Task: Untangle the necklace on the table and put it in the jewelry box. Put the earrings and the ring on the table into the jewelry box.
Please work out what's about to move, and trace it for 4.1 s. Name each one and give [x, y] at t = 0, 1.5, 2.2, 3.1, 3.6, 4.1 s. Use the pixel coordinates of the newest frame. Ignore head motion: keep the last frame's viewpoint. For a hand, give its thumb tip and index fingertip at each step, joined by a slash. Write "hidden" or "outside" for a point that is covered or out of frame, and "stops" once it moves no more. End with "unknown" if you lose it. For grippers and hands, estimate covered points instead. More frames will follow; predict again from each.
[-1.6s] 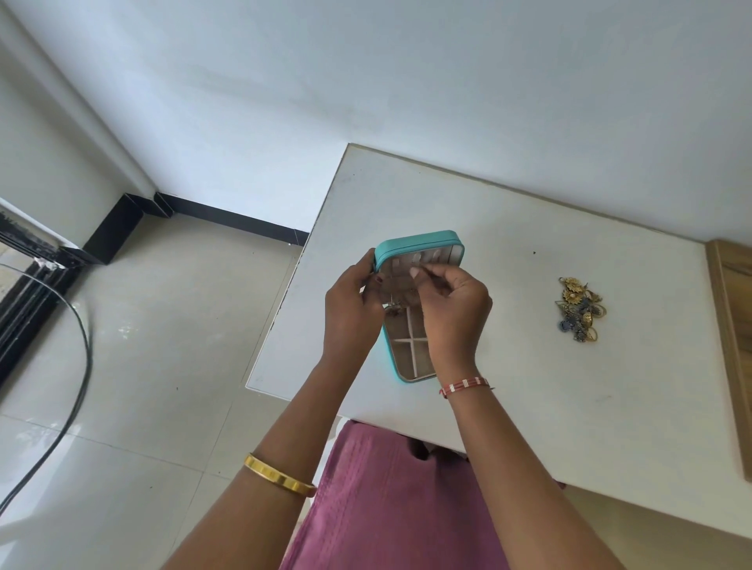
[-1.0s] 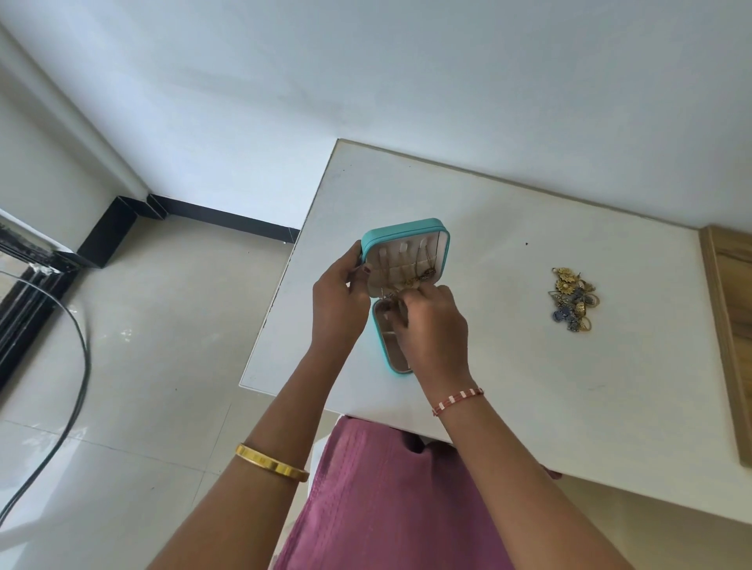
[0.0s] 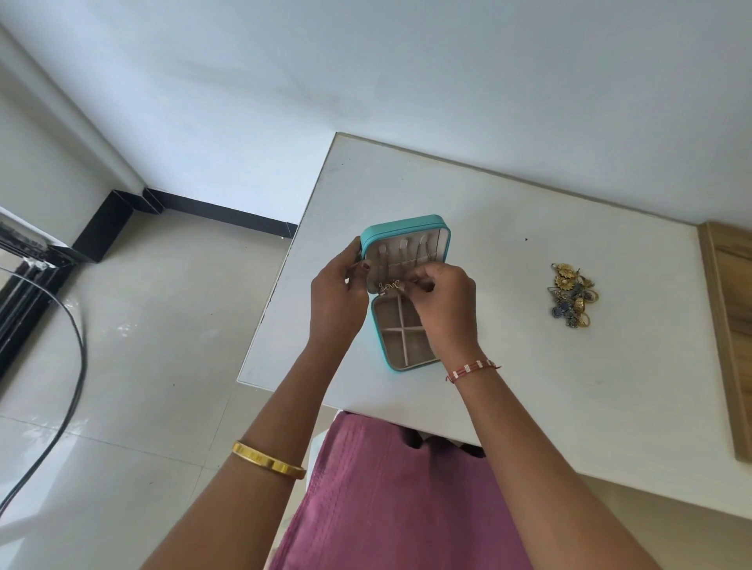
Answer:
teal jewelry box: [407, 291] [442, 281] [443, 281] [445, 280] [459, 279] [467, 279]
gold necklace: [392, 286] [436, 269] [438, 268] [449, 264] stops
left hand: [356, 266]/[362, 233] [398, 312]/[400, 276] [411, 311]/[414, 280] [410, 324]/[417, 292] [416, 311]/[415, 287] [543, 352]/[553, 334]
right hand: [402, 280]/[404, 276] [450, 292]/[450, 288] [442, 286]/[444, 285] [483, 316]/[484, 302] [504, 321]/[507, 312] [594, 341]/[594, 326]

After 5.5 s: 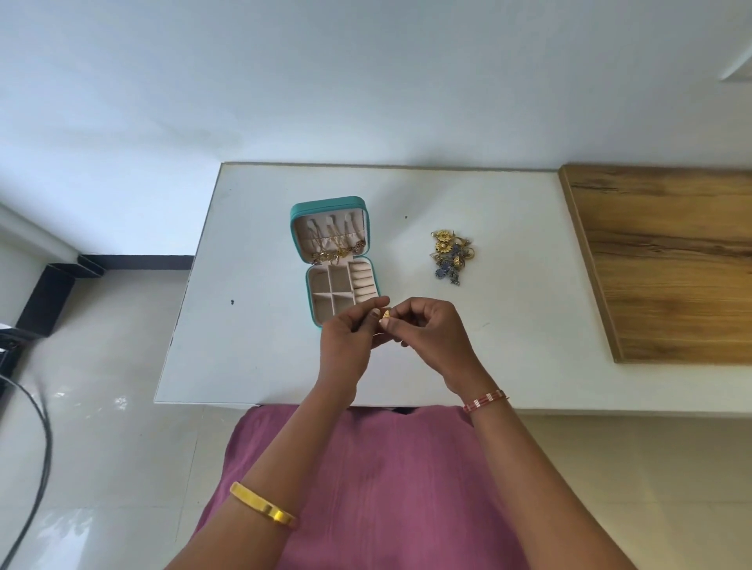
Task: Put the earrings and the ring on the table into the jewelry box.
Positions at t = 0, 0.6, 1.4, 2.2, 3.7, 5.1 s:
gold ring: [385, 316] [358, 300] [355, 277] stops
left hand: [376, 315]/[387, 300] [353, 302]/[356, 290] [307, 326]/[303, 306] [312, 315]/[316, 299] [406, 301]/[416, 286] [419, 312]/[419, 311]
right hand: [382, 319]/[383, 322] [365, 301]/[365, 292] [382, 296]/[368, 291] [443, 283]/[434, 272] [421, 301]/[415, 289] [460, 303]/[459, 303]

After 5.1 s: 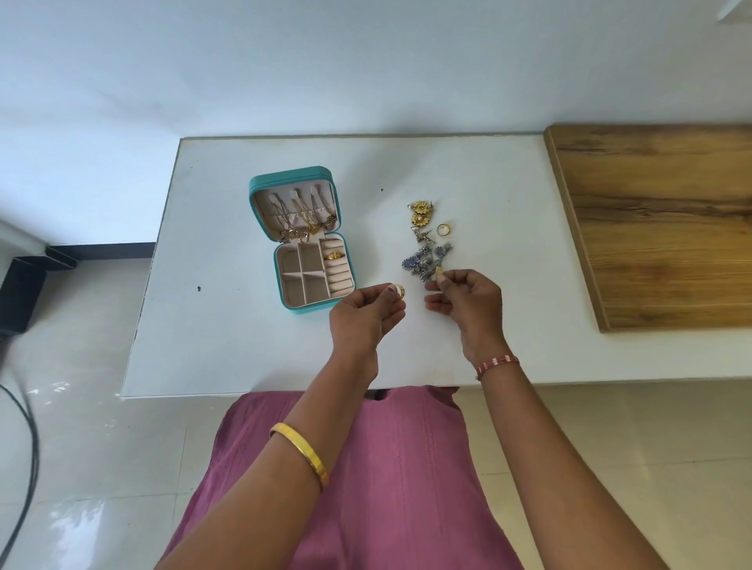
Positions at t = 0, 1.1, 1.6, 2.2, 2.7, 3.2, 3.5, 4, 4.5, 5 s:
gold ring: [398, 290] [414, 309] [411, 310] [429, 290] [425, 289] [409, 285] [399, 287] [395, 299] [313, 296] [300, 302]
gold ring: [438, 274] [449, 298] [458, 294] [445, 307] [445, 308] [444, 308] [452, 306] [427, 300] [354, 266] [331, 262]
silver dangling earring: [441, 253] [442, 264] [442, 268] [444, 275] stops
silver dangling earring: hidden hidden [445, 293] [436, 303] [428, 312] [418, 304] [403, 298] [407, 310] stops
left hand: [395, 290]/[396, 289] [414, 309]/[413, 308] [410, 310]/[410, 310] [428, 298]/[435, 296] [421, 297]/[430, 295] [405, 292]/[411, 288] [397, 292]/[401, 287] [393, 297]/[391, 296] [312, 298]/[309, 298] [299, 304]/[297, 302]
right hand: [440, 278]/[439, 279] [450, 297]/[455, 298] [460, 297]/[457, 299] [451, 306]/[433, 301] [455, 301]/[436, 298] [454, 305]/[436, 300] [460, 304]/[445, 294] [433, 303]/[428, 293] [361, 265]/[358, 259] [340, 256]/[338, 255]

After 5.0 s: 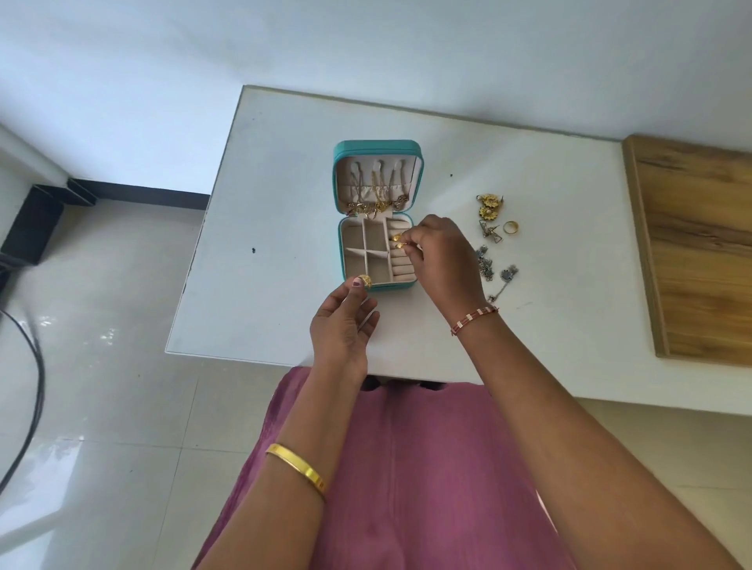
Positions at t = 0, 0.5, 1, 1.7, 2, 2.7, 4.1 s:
gold ring: [365, 281] [366, 282] [371, 284] [403, 252] stops
left hand: [364, 283]/[362, 281] [362, 286]/[361, 282] [372, 294]/[371, 287] [353, 284]/[368, 292] [353, 284]/[366, 291] [354, 285]/[367, 292] [484, 252]/[491, 251]
right hand: [409, 240]/[405, 238] [411, 254]/[402, 254] [370, 293]/[373, 277] [410, 254]/[404, 244] [411, 255]/[400, 248] [424, 272]/[412, 264] [513, 237]/[509, 236]

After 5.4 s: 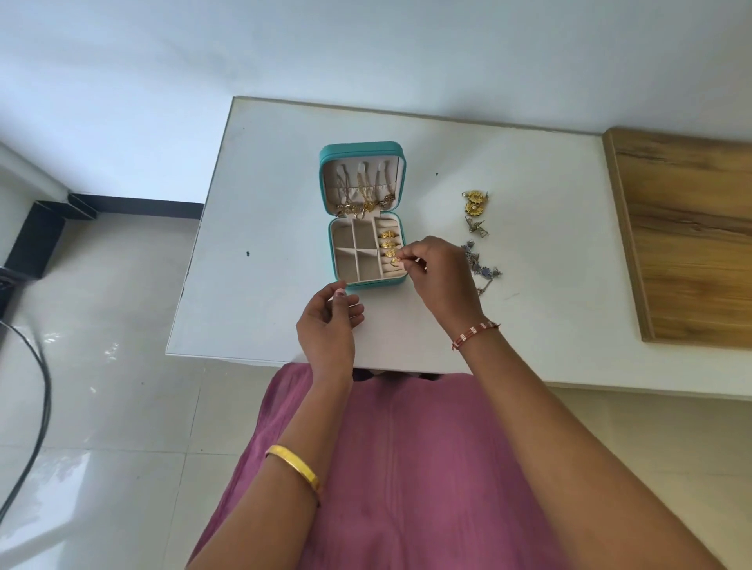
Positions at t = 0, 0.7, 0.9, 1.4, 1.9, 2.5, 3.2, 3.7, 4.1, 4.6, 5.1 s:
silver dangling earring: [489, 279] [489, 279] [489, 279] [489, 279] [489, 279] [491, 294] [489, 287] [455, 347] [432, 357] [427, 357] [413, 324]
left hand: [336, 292]/[343, 283] [331, 291]/[340, 283] [330, 290]/[338, 283] [337, 290]/[345, 284] [432, 302]/[443, 299] [442, 311]/[451, 303] [470, 299]/[489, 301] [430, 335]/[451, 351] [417, 354]/[434, 380] [408, 346]/[429, 325] [401, 294]/[409, 300]
right hand: [406, 259]/[399, 252] [413, 278]/[395, 272] [416, 278]/[402, 263] [419, 273]/[405, 258] [484, 297]/[486, 281] [497, 287]/[491, 284] [510, 255]/[510, 258] [485, 347]/[482, 361] [443, 350]/[441, 335] [430, 347]/[416, 365] [451, 314]/[439, 310]

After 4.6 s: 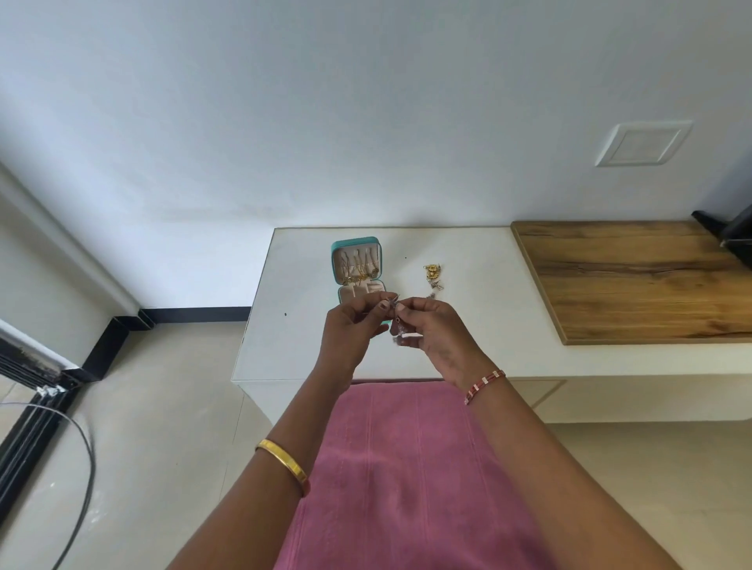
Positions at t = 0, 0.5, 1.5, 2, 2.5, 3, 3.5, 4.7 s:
silver dangling earring: [394, 313] [392, 319] [398, 350] [395, 352] [387, 331] [341, 299] [338, 305] hidden
silver dangling earring: [424, 329] [424, 329] [424, 329] [414, 333] [398, 321] [354, 296] [349, 310] hidden
left hand: [383, 306]/[392, 297] [383, 303]/[387, 305] [396, 343]/[398, 339] [390, 345]/[392, 341] [383, 325]/[388, 319] [335, 293]/[339, 287] [334, 301]/[336, 294] [372, 310]/[376, 301]
right hand: [394, 306]/[387, 309] [416, 321]/[408, 317] [428, 333]/[426, 330] [416, 335]/[414, 335] [403, 313]/[398, 308] [363, 288]/[359, 284] [359, 301]/[352, 297] [432, 311]/[425, 307]

